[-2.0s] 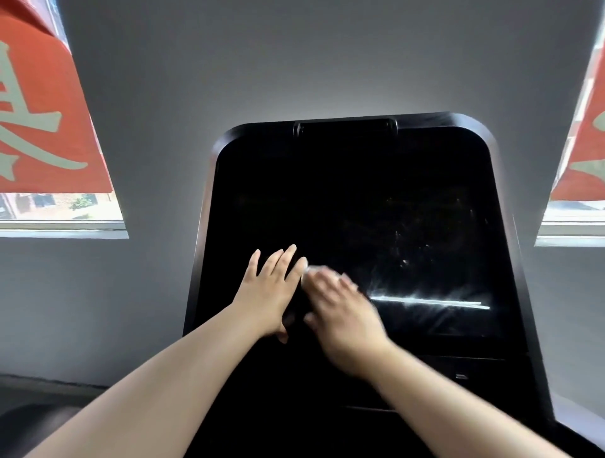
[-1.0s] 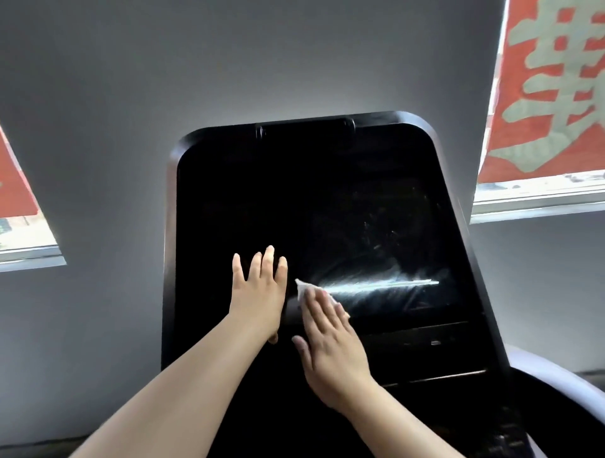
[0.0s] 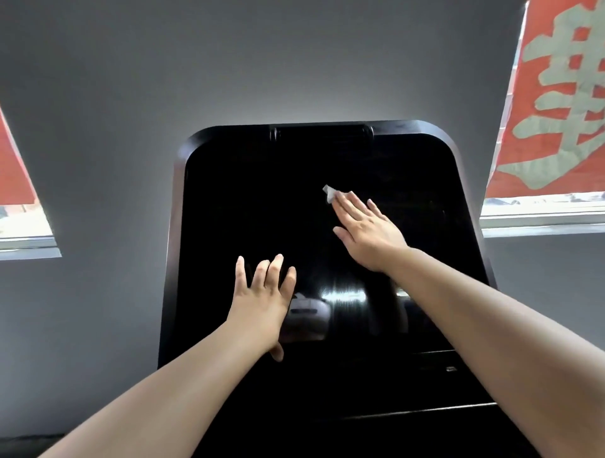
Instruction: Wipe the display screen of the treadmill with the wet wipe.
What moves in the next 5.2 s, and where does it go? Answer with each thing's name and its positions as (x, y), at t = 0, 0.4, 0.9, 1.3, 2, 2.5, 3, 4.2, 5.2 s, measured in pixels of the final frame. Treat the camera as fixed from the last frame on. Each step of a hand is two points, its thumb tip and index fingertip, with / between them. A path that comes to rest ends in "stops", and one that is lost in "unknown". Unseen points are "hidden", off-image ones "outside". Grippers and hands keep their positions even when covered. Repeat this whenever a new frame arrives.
white wet wipe: (332, 195) (296, 353) (321, 194) (396, 168) (327, 171) (427, 206) (407, 209) (332, 271) (437, 289)
left hand: (281, 348)/(289, 256) (287, 290)/(298, 233) (305, 242)/(304, 175) (318, 242)/(318, 174) (315, 239)/(317, 184) (318, 243)/(318, 187) (318, 244)/(317, 184) (317, 240)/(322, 176) (411, 297)/(418, 288)
right hand: (335, 227)/(334, 193) (327, 410)/(302, 367) (313, 221)/(316, 192) (376, 185)/(392, 165) (321, 194)/(333, 162) (408, 233)/(432, 205) (403, 240)/(414, 203) (338, 316)/(332, 272) (486, 285)/(478, 259)

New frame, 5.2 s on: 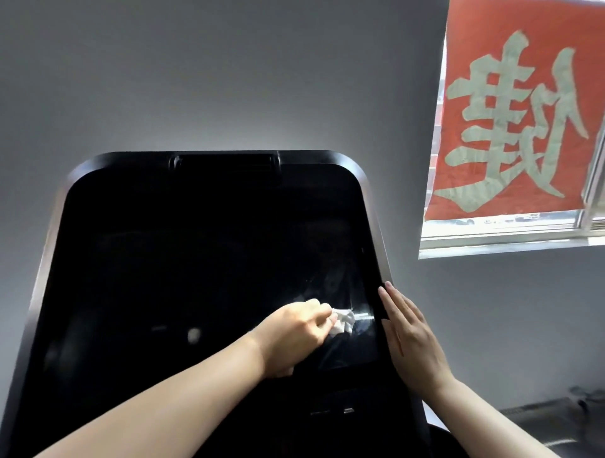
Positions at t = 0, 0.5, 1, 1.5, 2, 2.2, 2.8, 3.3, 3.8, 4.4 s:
white wet wipe: (342, 321) (358, 214) (374, 282) (372, 277) (355, 256) (357, 237) (350, 254) (344, 290) (351, 349) (326, 291)
left hand: (316, 331)/(325, 321) (351, 220)/(344, 228) (357, 285)/(365, 281) (360, 292)/(362, 287) (355, 283)/(350, 265) (359, 265)/(354, 252) (342, 285)/(340, 270) (331, 321)/(326, 300) (328, 383)/(332, 360) (311, 329)/(312, 303)

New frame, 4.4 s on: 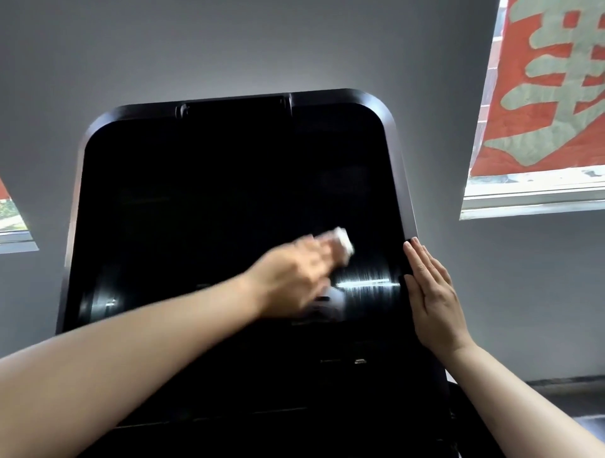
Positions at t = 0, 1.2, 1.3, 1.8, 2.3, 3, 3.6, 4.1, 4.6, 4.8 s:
white wet wipe: (340, 244) (313, 189) (322, 211) (329, 230) (303, 220) (349, 236) (364, 212) (350, 229) (342, 287) (390, 267)
left hand: (323, 281)/(326, 256) (324, 222)/(318, 191) (326, 252)/(320, 224) (324, 269)/(325, 242) (295, 258)/(299, 232) (349, 285)/(341, 257) (378, 254)/(368, 219) (348, 267)/(343, 240) (323, 320)/(338, 292) (388, 318)/(384, 288)
right hand: (407, 272)/(409, 241) (408, 272)/(407, 243) (408, 273)/(408, 242) (407, 272)/(407, 242) (408, 273)/(407, 242) (409, 272)/(407, 242) (413, 310)/(420, 280) (416, 329)/(422, 294) (427, 363)/(432, 320) (434, 374)/(433, 328)

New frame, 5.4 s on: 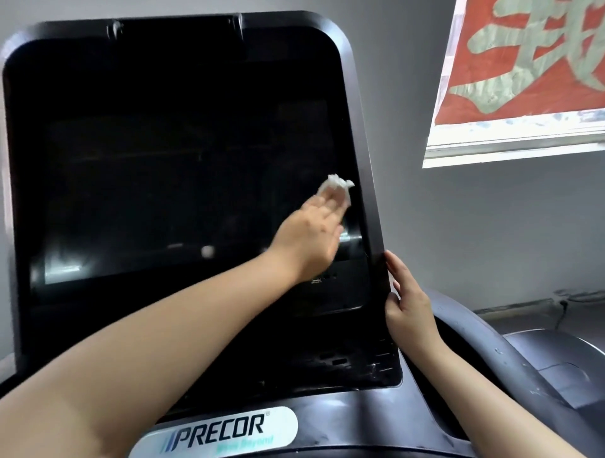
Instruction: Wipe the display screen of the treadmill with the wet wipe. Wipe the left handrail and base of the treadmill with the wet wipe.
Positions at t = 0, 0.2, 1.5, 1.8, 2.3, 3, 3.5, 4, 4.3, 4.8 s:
white wet wipe: (336, 190) (358, 231) (100, 260) (208, 218) (351, 234) (175, 309) (49, 356) outside outside outside
left hand: (339, 225)/(335, 199) (356, 280)/(356, 252) (117, 305)/(115, 271) (221, 256)/(221, 217) (349, 269)/(357, 236) (151, 352)/(180, 326) (20, 401)/(65, 363) outside outside outside
right hand: (389, 296)/(381, 250) (388, 297)/(382, 251) (213, 317)/(199, 273) (261, 293)/(265, 256) (352, 296)/(361, 255) (210, 340)/(187, 310) (66, 358)/(73, 359) outside outside outside

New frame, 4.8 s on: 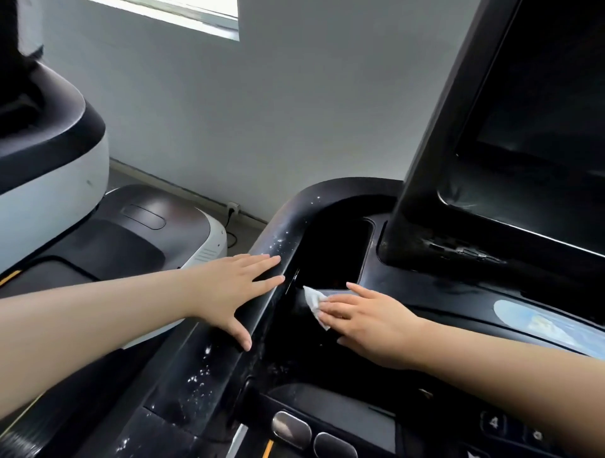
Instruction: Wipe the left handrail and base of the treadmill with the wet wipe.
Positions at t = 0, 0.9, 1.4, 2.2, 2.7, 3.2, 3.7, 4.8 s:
white wet wipe: (317, 306) (357, 302) (363, 269) (367, 244) (373, 219) (371, 220) (355, 242) (306, 247)
left hand: (256, 351)/(289, 268) (276, 312)/(302, 264) (294, 277)/(323, 230) (311, 258)/(319, 217) (311, 259)/(319, 217) (312, 258)/(318, 217) (311, 258)/(318, 218) (263, 258)/(264, 242)
right hand: (347, 358)/(325, 322) (365, 338)/(368, 313) (348, 296)/(371, 262) (351, 270)/(379, 236) (359, 237)/(370, 213) (354, 240)/(372, 211) (340, 265)/(358, 237) (287, 253)/(276, 257)

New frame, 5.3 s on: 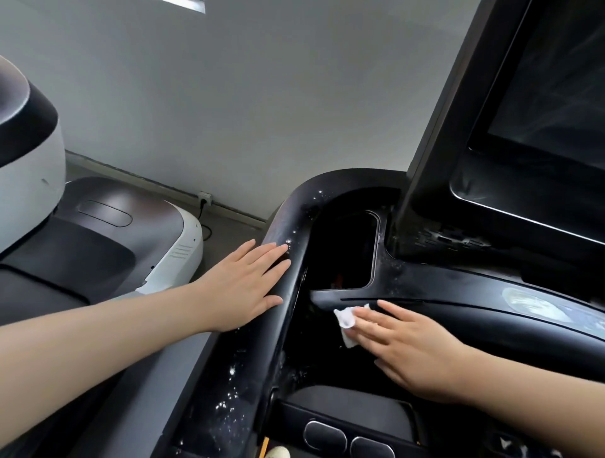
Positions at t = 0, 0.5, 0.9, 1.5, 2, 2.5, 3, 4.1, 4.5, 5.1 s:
white wet wipe: (349, 322) (345, 340) (308, 305) (296, 371) (277, 353) (291, 360) (291, 371) (296, 359) (366, 341) (336, 320)
left hand: (279, 292)/(276, 263) (272, 333)/(268, 295) (276, 396)/(260, 335) outside/(245, 401) outside/(248, 401) (251, 457)/(245, 400) (252, 456)/(245, 401) (278, 425)/(267, 390) (285, 409)/(271, 382) (285, 404)/(277, 378)
right hand: (379, 362)/(360, 333) (384, 367)/(359, 339) (323, 335)/(300, 302) (360, 391)/(332, 372) (363, 397)/(314, 356) (326, 403)/(276, 348) (332, 378)/(293, 373) (326, 383)/(315, 362) (387, 388)/(369, 338) (347, 368)/(330, 320)

